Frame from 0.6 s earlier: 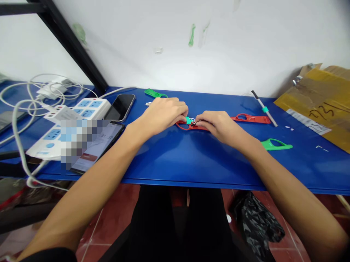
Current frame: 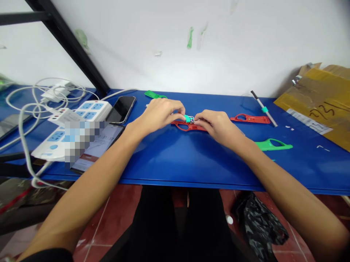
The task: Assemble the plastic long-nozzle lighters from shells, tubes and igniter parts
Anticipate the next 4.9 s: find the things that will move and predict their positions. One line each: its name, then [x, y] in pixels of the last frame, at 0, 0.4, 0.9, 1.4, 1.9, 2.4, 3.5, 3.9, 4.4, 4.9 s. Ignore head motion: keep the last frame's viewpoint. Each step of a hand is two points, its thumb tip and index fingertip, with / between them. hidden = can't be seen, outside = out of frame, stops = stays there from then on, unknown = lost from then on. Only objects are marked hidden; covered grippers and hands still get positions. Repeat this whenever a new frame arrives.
right hand: [195, 121]/[192, 125] [196, 117]/[193, 120] [196, 116]/[194, 118] [198, 114]/[195, 117] [198, 114]/[196, 116] [197, 115]/[195, 115] [198, 115]/[196, 117] [197, 119]/[195, 121] [198, 119]/[195, 121] [197, 121]/[199, 120]

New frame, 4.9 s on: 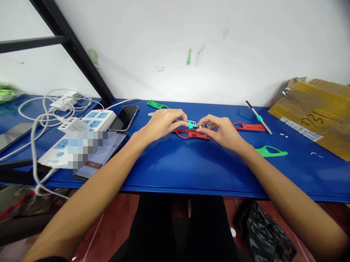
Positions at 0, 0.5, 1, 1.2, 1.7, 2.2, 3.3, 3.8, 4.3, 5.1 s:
teal plastic trigger: [190, 125] [191, 125] [191, 124] [191, 124] [190, 126] [189, 123] [187, 133] stops
left hand: [187, 122]/[184, 124] [188, 121]/[185, 124] [187, 119]/[185, 122] [187, 120]/[185, 122] [185, 123]/[183, 125] [183, 120]/[182, 121] [185, 130]/[182, 132] [183, 131]/[182, 132] [183, 131]/[182, 133] [181, 129]/[184, 131]
right hand: [196, 130]/[197, 128] [196, 130]/[199, 127] [196, 128]/[199, 127] [196, 130]/[199, 128] [193, 130]/[196, 130] [191, 127]/[193, 128] [189, 136]/[193, 136] stops

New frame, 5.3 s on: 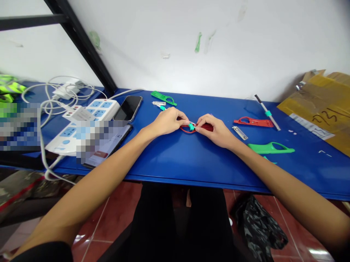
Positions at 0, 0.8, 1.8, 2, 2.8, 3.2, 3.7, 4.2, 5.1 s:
metal nozzle tube with teal collar and wire: [163, 108] [163, 108] hidden hidden hidden hidden [148, 124] [152, 122] [151, 125]
left hand: [187, 122]/[189, 125] [187, 122]/[189, 125] [176, 118]/[179, 118] [175, 121]/[177, 123] [175, 126]/[177, 128] [182, 127]/[183, 122] [188, 129]/[188, 126] stops
right hand: [196, 128]/[199, 130] [196, 128]/[199, 130] [195, 129]/[186, 128] [195, 129]/[185, 128] [195, 129]/[187, 129] [195, 129]/[190, 125] [196, 129]/[188, 129] [197, 127]/[188, 124] [198, 127]/[192, 129]

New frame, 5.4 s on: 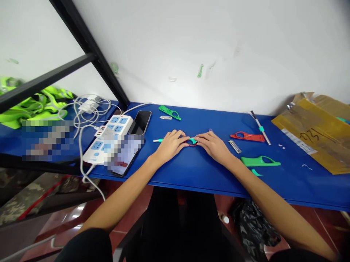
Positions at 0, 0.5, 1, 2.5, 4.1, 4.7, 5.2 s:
metal nozzle tube with teal collar and wire: [160, 140] [160, 143] [157, 144] hidden [155, 149] stops
clear lighter fuel tank: [235, 147] [235, 147] [235, 147] [235, 147] [202, 122] [195, 114] [200, 121]
left hand: [189, 144]/[190, 138] [187, 145]/[188, 142] [188, 146]/[187, 141] [194, 125]/[189, 131] [200, 130]/[205, 126] [191, 121]/[196, 115] [196, 128]/[200, 124]
right hand: [198, 143]/[192, 139] [198, 143]/[192, 142] [200, 145]/[192, 142] [276, 123]/[272, 130] [218, 133]/[219, 126] [284, 139]/[284, 142] [280, 143]/[282, 147]

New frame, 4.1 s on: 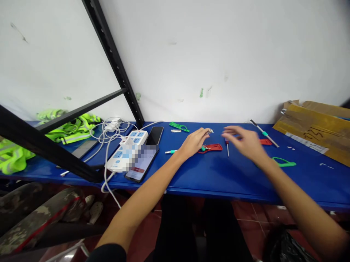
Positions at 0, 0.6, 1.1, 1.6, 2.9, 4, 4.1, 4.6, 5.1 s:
clear lighter fuel tank: [208, 131] [201, 125] [207, 131] [207, 132] [205, 130] [206, 132] stops
tiny white plastic piece: [289, 148] [289, 148] hidden hidden [214, 128] [216, 133] [215, 134] [213, 134] [211, 135]
left hand: [208, 135]/[212, 131] [199, 128]/[202, 124] [204, 134]/[207, 132] [204, 135]/[208, 133] [206, 133]/[210, 130] [209, 135]/[210, 133] stops
right hand: [224, 134]/[224, 130] [291, 141]/[293, 145] [288, 145]/[292, 149] unknown

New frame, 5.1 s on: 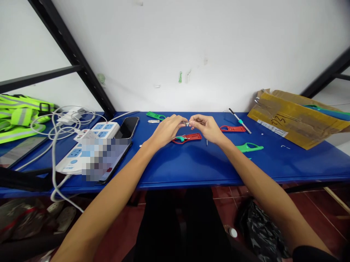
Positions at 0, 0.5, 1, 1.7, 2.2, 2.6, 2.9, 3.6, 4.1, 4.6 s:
clear lighter fuel tank: [185, 124] [186, 125] [191, 119] [188, 128] [183, 137] [186, 132] [185, 136] stops
left hand: [184, 124]/[187, 124] [185, 125]/[187, 125] [187, 121]/[192, 119] [182, 135]/[183, 137] [178, 141]/[174, 143] [177, 139]/[179, 138] [178, 140]/[179, 140] stops
right hand: [188, 123]/[190, 125] [188, 123]/[190, 126] [191, 121]/[186, 121] [191, 131]/[191, 135] [184, 139]/[184, 140] [187, 134]/[184, 132] [186, 138]/[184, 136] stops

